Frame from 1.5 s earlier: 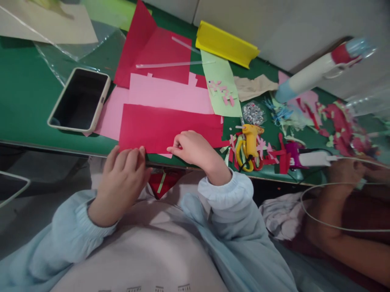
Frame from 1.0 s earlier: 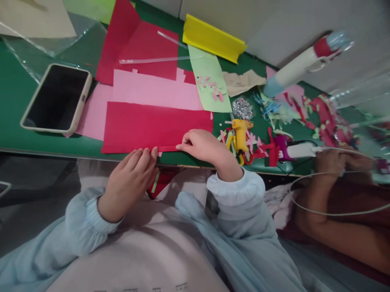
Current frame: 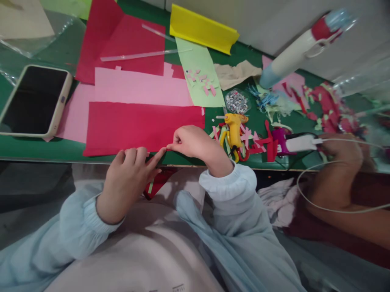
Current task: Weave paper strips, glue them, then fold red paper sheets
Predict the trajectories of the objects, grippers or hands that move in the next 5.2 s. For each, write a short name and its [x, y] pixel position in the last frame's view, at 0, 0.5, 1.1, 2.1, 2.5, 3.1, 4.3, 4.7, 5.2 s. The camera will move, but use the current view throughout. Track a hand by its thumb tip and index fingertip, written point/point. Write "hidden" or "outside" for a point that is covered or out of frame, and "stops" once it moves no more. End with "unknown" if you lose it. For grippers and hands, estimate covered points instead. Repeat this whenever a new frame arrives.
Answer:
left hand: [155, 168]/[162, 148] [157, 172]/[160, 151] [154, 172]/[164, 153] [166, 173]/[174, 153] [172, 174]/[178, 154] [176, 173]/[185, 154] [185, 173]/[194, 159] [183, 174]/[193, 158] [165, 177]/[179, 159]
right hand: [168, 146]/[177, 150] [171, 149]/[181, 155] [177, 150]/[185, 154] [188, 151]/[196, 157] [189, 152]/[197, 158] [189, 154]/[195, 156] [206, 155]/[203, 157] [199, 165]/[193, 158] [184, 168]/[180, 155]

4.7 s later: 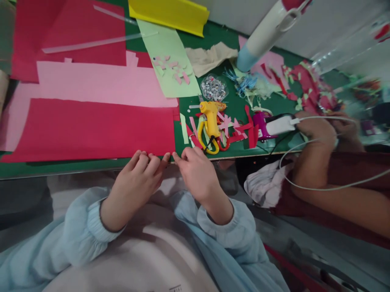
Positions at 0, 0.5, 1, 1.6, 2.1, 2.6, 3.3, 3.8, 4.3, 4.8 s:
long red paper sheet: [99, 131] [102, 132] [105, 131] [103, 131] [103, 132] [106, 133] [118, 126] [110, 125] [111, 127] [87, 110]
left hand: [159, 173]/[168, 154] [141, 179]/[152, 158] [84, 182]/[84, 154] [45, 187]/[35, 155] [55, 189]/[57, 161] [46, 193]/[51, 161] [37, 171]/[34, 146] [53, 157]/[57, 132] [60, 149]/[70, 133] [70, 171]/[75, 160]
right hand: [177, 161]/[172, 155] [161, 166]/[155, 153] [163, 167]/[157, 155] [165, 170]/[157, 154] [164, 179]/[153, 158] [160, 178]/[152, 157] [153, 175]/[151, 157] [153, 179]/[149, 165] [157, 160]/[156, 148] [101, 149]/[116, 154]

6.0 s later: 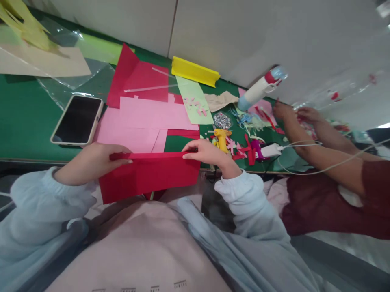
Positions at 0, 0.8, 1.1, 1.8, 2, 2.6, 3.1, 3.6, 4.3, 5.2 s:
long red paper sheet: [149, 174] [152, 164] [151, 161] [151, 161] [154, 163] stops
left hand: [132, 155]/[127, 153] [140, 149]/[139, 140] [157, 166]/[163, 149] [156, 167]/[163, 147] [156, 167]/[163, 147] [132, 165]/[129, 145] [125, 166]/[119, 142] [125, 167]/[128, 145] [123, 169]/[124, 149] [122, 173]/[123, 152]
right hand: [183, 156]/[181, 155] [181, 147]/[181, 149] [182, 149]/[183, 140] [175, 166]/[183, 151] [174, 166]/[183, 152] [175, 165]/[184, 152] [174, 166]/[184, 152] [179, 169]/[182, 157] stops

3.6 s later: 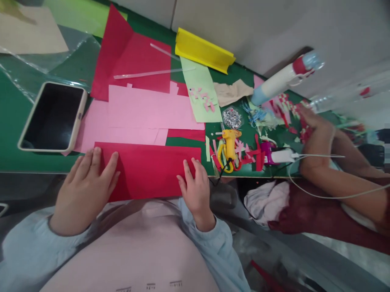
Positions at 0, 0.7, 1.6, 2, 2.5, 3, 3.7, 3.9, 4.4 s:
left hand: [117, 176]/[119, 151] [115, 178]/[115, 155] [114, 182]/[114, 159] [113, 182]/[113, 159] [119, 183]/[117, 158] [131, 179]/[136, 155] [133, 178]/[136, 155] [125, 167]/[127, 148] [107, 152]/[107, 154]
right hand: [179, 176]/[183, 161] [180, 174]/[185, 160] [180, 174]/[185, 160] [181, 175]/[185, 160] [183, 177]/[185, 164] [183, 168]/[183, 160] [158, 157]/[158, 151] [158, 156]/[158, 154] [167, 159]/[166, 152]

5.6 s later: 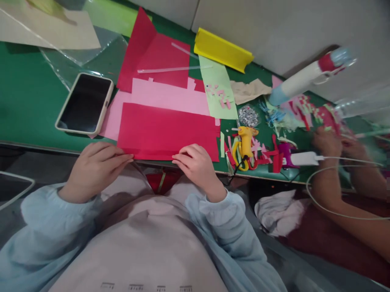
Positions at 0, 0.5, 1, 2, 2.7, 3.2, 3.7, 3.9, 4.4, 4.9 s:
left hand: [128, 159]/[132, 157] [127, 159]/[131, 156] [128, 179]/[127, 160] [129, 176]/[127, 154] [127, 176]/[127, 153] [127, 175]/[126, 152] [126, 177]/[126, 153] [126, 176]/[127, 152] [130, 174]/[134, 149] [138, 176]/[145, 154]
right hand: [174, 160]/[173, 158] [140, 158]/[143, 159] [139, 154]/[141, 158] [134, 150]/[144, 155] [134, 150]/[145, 155] [135, 149]/[145, 155] [134, 149]/[145, 154] [136, 150]/[146, 155] [147, 151]/[155, 155] [147, 151]/[156, 154]

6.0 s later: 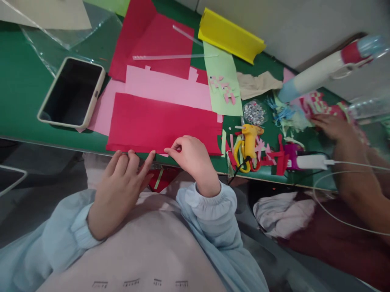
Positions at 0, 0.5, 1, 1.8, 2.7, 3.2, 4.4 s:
left hand: [148, 174]/[154, 152] [157, 174]/[159, 153] [160, 175]/[166, 153] [134, 168]/[145, 155] [138, 178]/[145, 157] [136, 178]/[144, 156] [135, 173]/[140, 151]
right hand: [164, 147]/[172, 156] [182, 150]/[190, 156] [181, 150]/[189, 155] [192, 163]/[184, 158] [195, 168]/[196, 156] [211, 170]/[221, 155] [211, 172]/[210, 165]

